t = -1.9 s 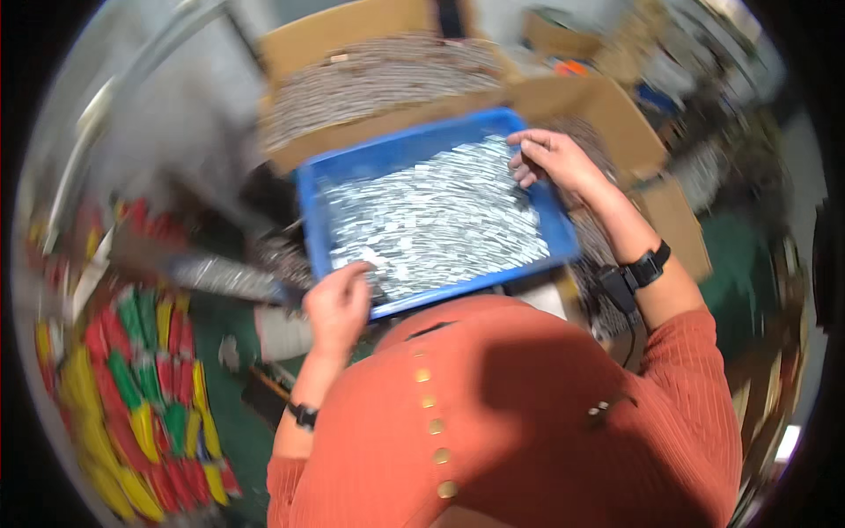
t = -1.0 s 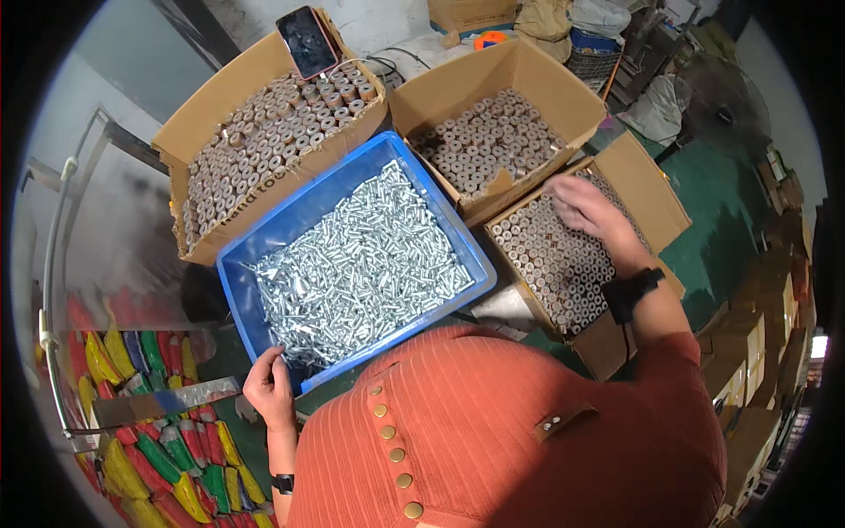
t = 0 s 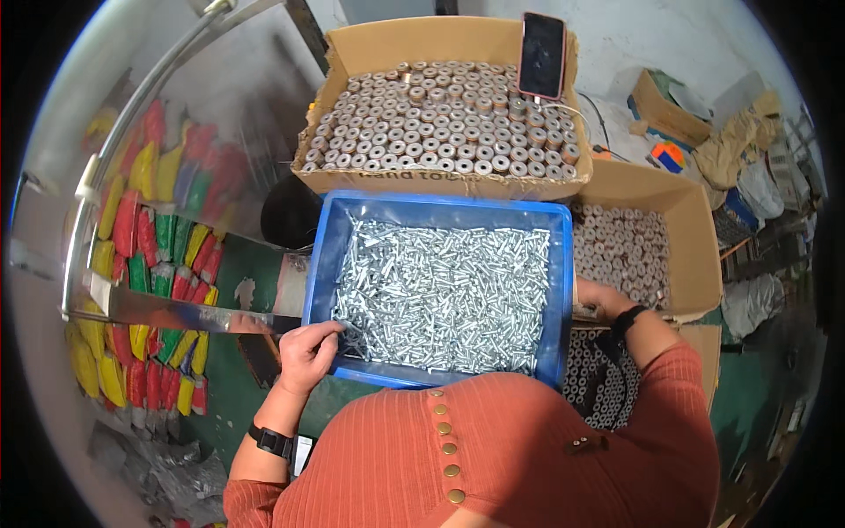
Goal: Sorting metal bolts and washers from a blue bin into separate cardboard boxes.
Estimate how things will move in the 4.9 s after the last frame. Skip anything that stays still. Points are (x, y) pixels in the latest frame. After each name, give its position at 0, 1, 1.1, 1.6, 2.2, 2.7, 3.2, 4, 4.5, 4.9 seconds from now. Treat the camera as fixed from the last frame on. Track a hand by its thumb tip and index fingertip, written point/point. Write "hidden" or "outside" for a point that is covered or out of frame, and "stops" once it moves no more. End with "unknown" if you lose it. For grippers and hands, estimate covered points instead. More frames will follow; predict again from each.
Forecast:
handful of round metal washers: hidden (631, 232) (632, 216) (364, 141) (386, 148) (421, 146) (443, 143) (375, 167) (327, 188) hidden
left hand: (331, 332)/(337, 327) (324, 327)/(330, 320) (329, 330)/(334, 321) (349, 338)/(357, 329) (354, 339)/(361, 331) (346, 338)/(354, 332) (348, 336)/(355, 329) (353, 334)/(360, 327) (350, 333)/(359, 326) (336, 329)/(347, 322)
right hand: (548, 296)/(541, 289) (633, 230)/(621, 224) (637, 203)/(625, 199) (363, 149)/(367, 135) (380, 162)/(377, 160) (419, 162)/(411, 154) (437, 163)/(432, 158) (445, 133)/(459, 137) (311, 175)/(321, 186) (288, 197)/(296, 185)

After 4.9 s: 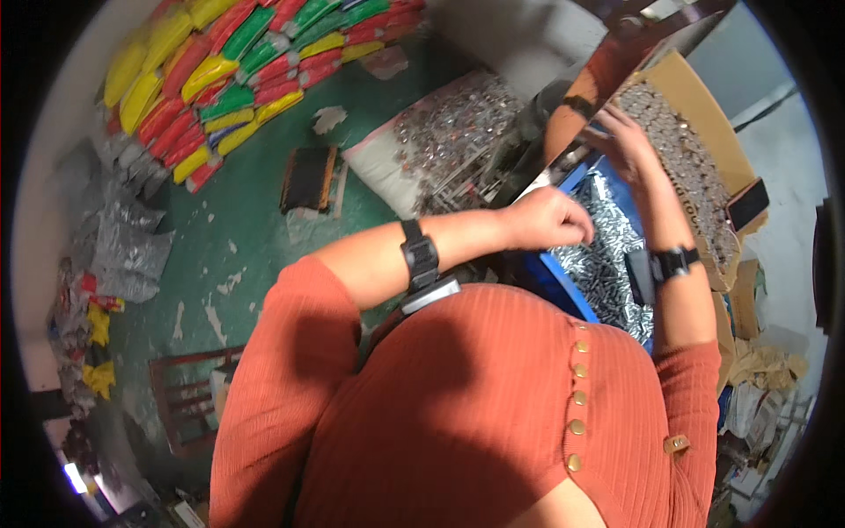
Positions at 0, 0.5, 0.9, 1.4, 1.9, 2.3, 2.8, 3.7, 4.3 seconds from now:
small bunch of silver bolts: hidden hidden (620, 320) (625, 316) (618, 259) (587, 242) (615, 236) hidden hidden
left hand: (579, 234)/(586, 237) (584, 215)/(591, 218) (574, 207)/(576, 207) (570, 206)/(574, 209) (576, 221)/(582, 225) (575, 225)/(582, 230) (572, 227)/(579, 233) (557, 203)/(564, 206) (544, 183)/(548, 184)
right hand: (599, 110)/(593, 104) (629, 329)/(633, 299) (615, 331)/(624, 315) (618, 321)/(620, 317) (620, 257)/(617, 259) (586, 256)/(588, 255) (609, 233)/(607, 243) (681, 376)/(675, 368) (583, 415)/(584, 413)

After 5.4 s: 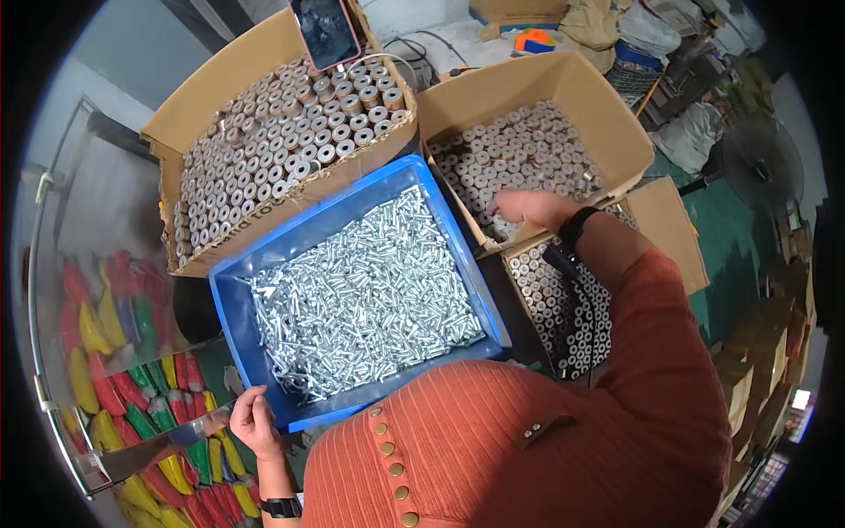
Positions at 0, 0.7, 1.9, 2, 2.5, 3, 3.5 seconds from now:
handful of round metal washers: (499, 216) hidden (314, 133) (261, 174) hidden hidden hidden
left hand: (256, 395)/(260, 388) (269, 393)/(274, 386) (279, 381)/(282, 372) (278, 382)/(281, 373) (278, 380)/(281, 370) (265, 378)/(269, 369) (264, 378)/(269, 370)
right hand: (501, 215)/(492, 214) (510, 234)/(501, 232) (314, 148)/(307, 136) (260, 187)/(257, 175) (269, 268)/(256, 250) (424, 291)/(406, 282) (405, 285)/(408, 282)

